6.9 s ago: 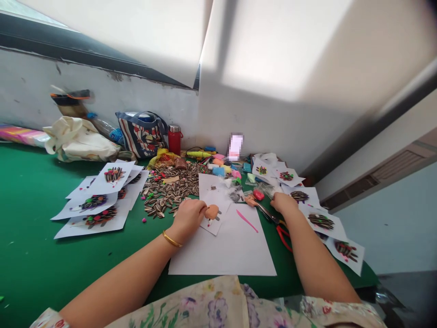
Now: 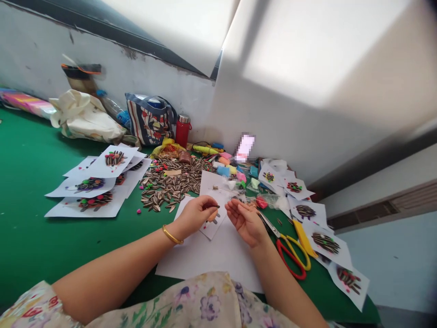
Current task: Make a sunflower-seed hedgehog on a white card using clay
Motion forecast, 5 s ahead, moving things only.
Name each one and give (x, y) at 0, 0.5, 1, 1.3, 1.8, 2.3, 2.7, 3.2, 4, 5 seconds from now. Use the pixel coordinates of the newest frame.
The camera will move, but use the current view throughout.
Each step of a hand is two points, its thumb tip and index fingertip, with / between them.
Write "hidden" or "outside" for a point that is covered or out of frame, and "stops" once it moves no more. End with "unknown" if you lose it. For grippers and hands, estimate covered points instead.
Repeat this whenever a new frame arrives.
striped sunflower seed: (217, 207) (217, 214) (217, 216) (218, 219) (220, 222) (217, 228) (233, 218) (229, 215) (220, 222) (219, 223)
left hand: (216, 209)/(217, 207) (216, 215)/(217, 213) (217, 218)/(217, 214) (218, 221)/(219, 218) (219, 225)/(220, 220) (222, 236)/(214, 231) (202, 203)/(204, 204) (206, 230)/(214, 206) stops
right hand: (238, 205)/(235, 201) (228, 214)/(230, 204) (229, 214)/(231, 210) (235, 211)/(231, 218) (220, 222)/(221, 223) (217, 230)/(217, 230) (236, 216)/(238, 218) (231, 217)/(228, 211) (225, 225)/(222, 225) (224, 225)/(221, 226)

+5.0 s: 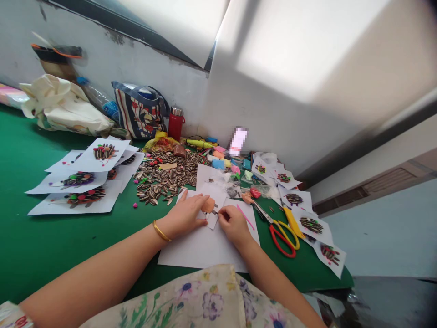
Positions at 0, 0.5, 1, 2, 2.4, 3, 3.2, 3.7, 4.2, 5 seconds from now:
striped sunflower seed: (216, 212) (217, 213) (217, 211) (218, 207) (219, 207) (219, 206) (218, 206) (224, 205) (223, 204) (226, 206)
right hand: (222, 215)/(219, 215) (222, 215)/(218, 216) (223, 215)/(220, 215) (224, 209)/(220, 209) (225, 209)/(221, 209) (225, 208)/(222, 209) (224, 208)/(221, 209) (226, 207)/(224, 207) (227, 206)/(224, 206) (231, 208)/(227, 206)

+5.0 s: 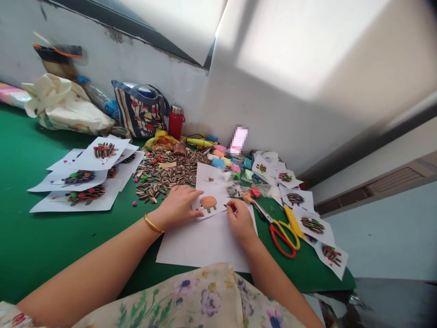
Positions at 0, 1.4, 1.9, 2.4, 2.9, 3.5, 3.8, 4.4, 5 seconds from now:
striped sunflower seed: (225, 205) (206, 207) stops
handful of sunflower seeds: hidden hidden hidden hidden hidden (177, 165) (172, 162) (181, 180) (193, 194)
left hand: (202, 213)/(203, 194) (203, 222)/(211, 196) (202, 222)/(207, 207) (202, 222)/(209, 200) (192, 188)/(189, 179) (180, 169)/(180, 171) (173, 153)/(177, 156) (182, 174)/(183, 176) (196, 183)/(199, 189)
right hand: (230, 207)/(226, 205) (213, 206)/(206, 207) (211, 205)/(206, 208) (227, 200)/(219, 198) (230, 201)/(223, 198) (228, 201)/(222, 198) (229, 200)/(223, 198) (227, 203)/(220, 201) (209, 194)/(205, 191)

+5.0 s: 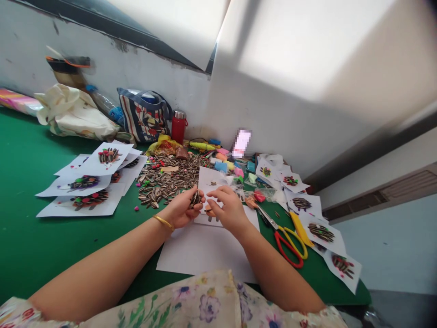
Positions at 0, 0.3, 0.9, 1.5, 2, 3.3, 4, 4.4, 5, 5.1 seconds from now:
striped sunflower seed: hidden hidden (218, 191) (224, 202) (219, 204) (210, 212) stops
left hand: (198, 187)/(201, 194) (198, 189)/(199, 196) (195, 185)/(195, 189) (201, 199)/(204, 196) (200, 212)/(202, 211) (202, 217)/(206, 217) (201, 216)/(206, 215) (201, 217)/(206, 216) (203, 215)/(208, 214) (209, 208)/(211, 206)
right hand: (210, 199)/(207, 196) (197, 198)/(196, 197) (222, 191)/(220, 192) (227, 201)/(225, 204) (223, 206)/(219, 203) (216, 212)/(209, 213) (221, 211)/(212, 210) (219, 211)/(215, 213) (218, 209)/(214, 211) (220, 206)/(216, 208)

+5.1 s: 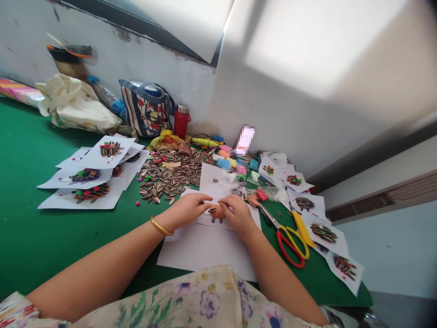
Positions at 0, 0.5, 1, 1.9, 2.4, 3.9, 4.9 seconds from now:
left hand: (210, 205)/(213, 203) (217, 197)/(216, 208) (215, 199)/(209, 207) (203, 211)/(211, 208) (203, 214)/(211, 213) (213, 194)/(214, 205) (216, 199)/(208, 207)
right hand: (222, 203)/(217, 205) (212, 207)/(210, 206) (220, 202)/(219, 205) stops

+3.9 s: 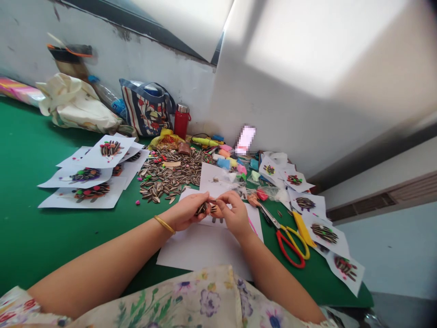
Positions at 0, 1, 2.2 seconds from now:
striped sunflower seed: (212, 200) (214, 200) (215, 215)
left hand: (213, 193)/(214, 204) (215, 198)/(208, 206) (203, 215)/(212, 215)
right hand: (219, 201)/(217, 204) (218, 203)/(216, 205) (219, 213)/(219, 217)

